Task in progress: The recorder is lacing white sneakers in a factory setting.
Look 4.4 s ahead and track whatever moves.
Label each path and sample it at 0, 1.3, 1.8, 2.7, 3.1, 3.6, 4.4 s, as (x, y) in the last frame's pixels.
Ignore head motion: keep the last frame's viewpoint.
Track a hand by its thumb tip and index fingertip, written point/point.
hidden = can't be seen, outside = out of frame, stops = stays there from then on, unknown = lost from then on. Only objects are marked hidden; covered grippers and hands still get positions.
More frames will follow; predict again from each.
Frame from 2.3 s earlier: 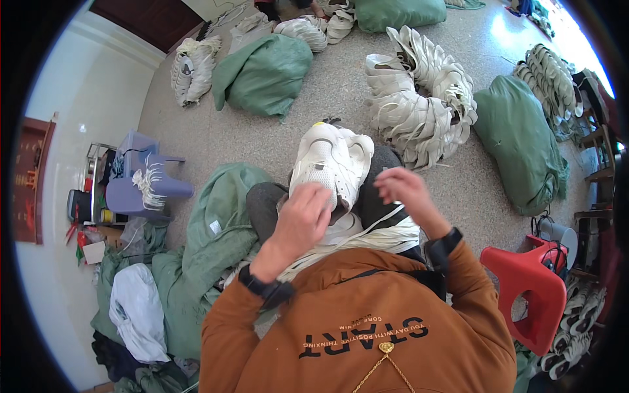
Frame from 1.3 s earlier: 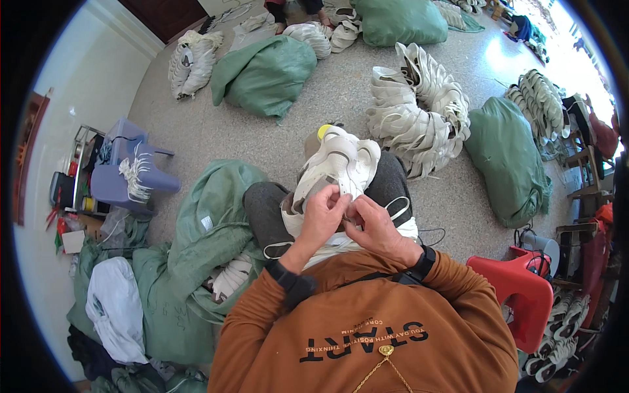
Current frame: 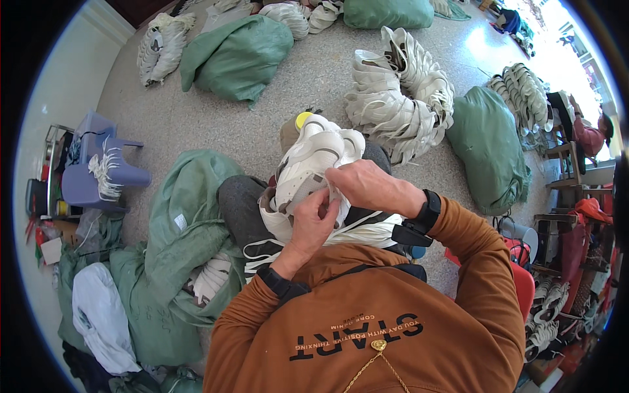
flat white shoelace: (331, 191) (297, 182) (335, 172) (351, 176) (366, 185) (345, 191) (339, 180)
left hand: (338, 201)/(335, 191) (277, 189)/(272, 193) (312, 200)/(321, 202) (305, 220)/(307, 229) (303, 218)/(306, 228) (314, 217)/(315, 228) (318, 195)/(314, 191)
right hand: (340, 187)/(340, 179) (323, 184)/(327, 174) (360, 146)/(352, 126) (374, 173)/(372, 170) (398, 183)/(401, 185) (366, 208)/(362, 206) (339, 199)/(337, 196)

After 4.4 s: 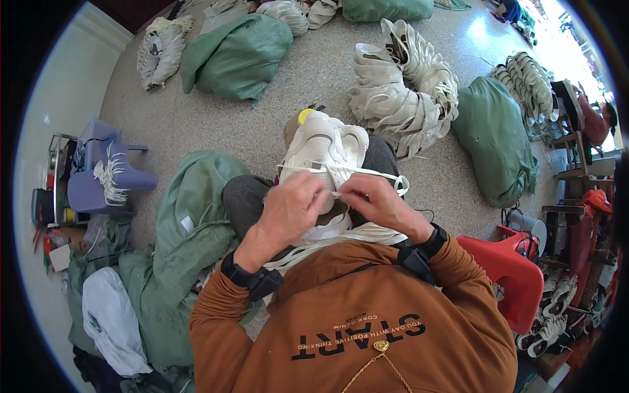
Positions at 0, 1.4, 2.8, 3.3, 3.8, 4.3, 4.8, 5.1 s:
white sneaker upper: (316, 159) (315, 164) (320, 166) (317, 166) (317, 166) (312, 173) stops
flat white shoelace: (344, 177) (323, 179) (325, 169) (323, 163) (318, 154) (311, 144) (310, 152) (303, 146)
left hand: (323, 194)/(319, 190) (313, 161)/(314, 131) (315, 173)/(322, 158) (310, 161)/(323, 154) (311, 150)/(329, 144) (309, 189)/(309, 181) (299, 149)/(305, 156) (283, 159)/(292, 156)
right hand: (345, 197)/(342, 193) (332, 178)/(334, 183) (328, 174)/(330, 180) (324, 170)/(328, 169) (319, 170)/(323, 163) (295, 137)/(298, 133) (317, 163)/(317, 153) (307, 160)/(312, 155)

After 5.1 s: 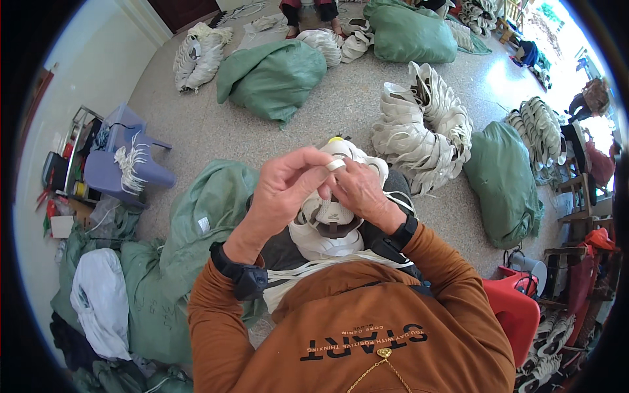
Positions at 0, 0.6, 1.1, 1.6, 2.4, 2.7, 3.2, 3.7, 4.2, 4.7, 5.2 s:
white sneaker upper: (332, 192) (339, 184) (340, 186) (340, 186) (341, 185) (343, 182) (338, 183) (340, 184) (340, 183) (340, 183) (347, 182)
flat white shoelace: (336, 166) (353, 147) (374, 175) (345, 177) (364, 184) (366, 181) (364, 180) (364, 180) stops
left hand: (326, 169)/(333, 168) (310, 183)/(317, 181) (321, 170)/(320, 174) (327, 171)/(327, 171) (315, 194)/(320, 177) (320, 183)/(320, 178) (318, 182)/(317, 182) (316, 186)/(318, 178) (317, 183)/(317, 180) (317, 183)/(319, 177) (325, 178)/(328, 176)
right hand: (334, 181)/(339, 178) (385, 92)/(379, 86) (422, 174)/(417, 174) (365, 192)/(360, 186) (334, 211)/(333, 204) (330, 199)/(331, 192) (324, 188)/(329, 185) (328, 199)/(328, 194) (326, 186)/(332, 185) (330, 196)/(325, 185) (342, 202)/(343, 197)

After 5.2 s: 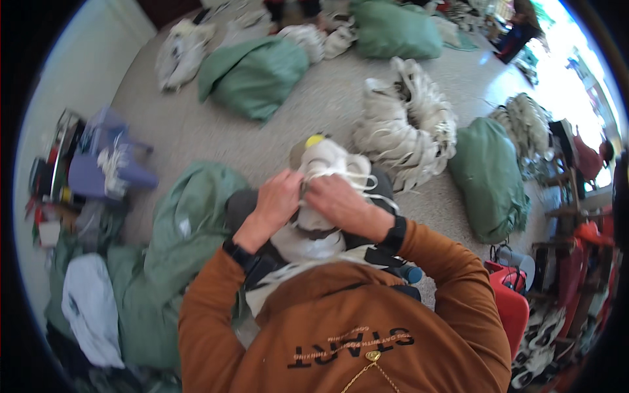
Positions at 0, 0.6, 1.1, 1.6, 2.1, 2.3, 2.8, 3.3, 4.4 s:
white sneaker upper: (320, 185) (316, 193) (316, 189) (311, 190) (309, 196) (308, 195) (310, 196) (316, 189) (309, 186)
flat white shoelace: (339, 177) (322, 174) (318, 204) (339, 195) (298, 181) (296, 182) (304, 183) (316, 261) (319, 189)
left hand: (298, 182)/(300, 179) (302, 188)/(301, 184) (300, 188)/(294, 185) (299, 206)/(301, 203) (283, 195)/(292, 188) (285, 195)/(292, 179) (303, 198)/(292, 193) (331, 203)/(316, 193) (344, 239)/(339, 236)
right hand: (316, 205)/(317, 201) (314, 198)/(317, 196) (343, 267)/(355, 281) (383, 173)/(377, 170) (305, 183)/(301, 181) (305, 193)/(302, 191) (325, 186)/(321, 186) (572, 258)/(548, 276) (336, 184)/(334, 178)

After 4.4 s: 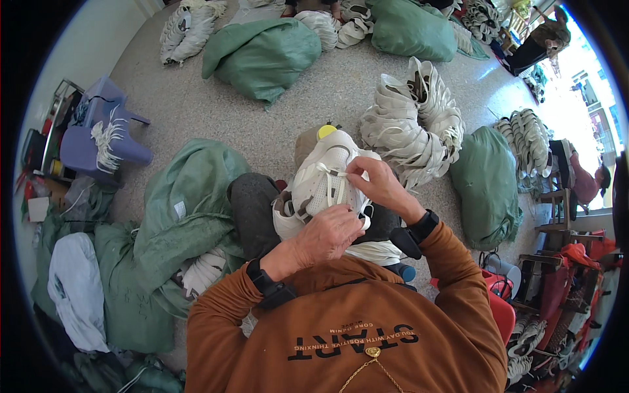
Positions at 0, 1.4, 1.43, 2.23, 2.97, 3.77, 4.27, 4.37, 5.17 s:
white sneaker upper: (327, 175) (317, 186) (318, 186) (317, 187) (320, 181) (323, 187) (344, 190) (350, 191) (348, 180)
flat white shoelace: (337, 180) (345, 180) (345, 179) (338, 176) (329, 180) (345, 258) (344, 267) (349, 268) (380, 264)
left hand: (358, 234)/(354, 230) (352, 213)/(348, 212) (352, 214)/(348, 212) (351, 215)/(349, 213) (353, 217)/(351, 224) (352, 329)/(334, 349) (332, 338)/(314, 349) (334, 349)/(323, 354) (395, 355)/(388, 358)
right hand: (353, 176)/(352, 170) (321, 164)/(320, 160) (315, 162)/(315, 160) (310, 163)/(310, 157) (319, 148)/(327, 139) (322, 144)/(328, 141) (360, 129)/(358, 124) (376, 143)/(373, 142) (342, 204)/(328, 205)

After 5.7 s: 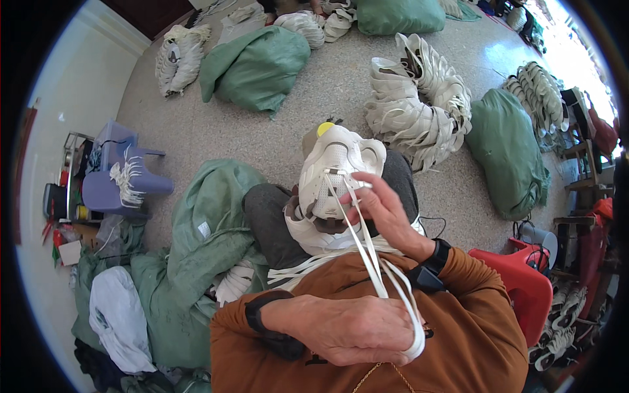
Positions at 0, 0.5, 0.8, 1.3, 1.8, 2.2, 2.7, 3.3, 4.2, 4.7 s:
white sneaker upper: (331, 175) (350, 173) (353, 175) (342, 174) (337, 171) (339, 174) (333, 174) (340, 169) (333, 171) (331, 177)
flat white shoelace: (369, 255) (360, 268) (373, 269) (360, 234) (335, 214) (367, 182) (365, 182) (381, 174) (324, 182) (323, 190)
left hand: (398, 364)/(396, 360) (387, 365)/(385, 361) (391, 364)/(391, 359) (355, 305)/(360, 300) (339, 188)/(349, 187) (309, 190)/(310, 202) (287, 185)/(283, 197) (355, 193)/(347, 192) (359, 205)/(348, 183) (360, 213)/(353, 190)
right hand: (363, 190)/(352, 178) (340, 257)/(332, 255) (365, 215)/(355, 215) (340, 194)/(337, 208) (333, 258)/(332, 263) (427, 190)/(415, 209) (460, 179)/(457, 193) (529, 179)/(525, 178) (364, 180)/(365, 180) (363, 191)/(366, 192)

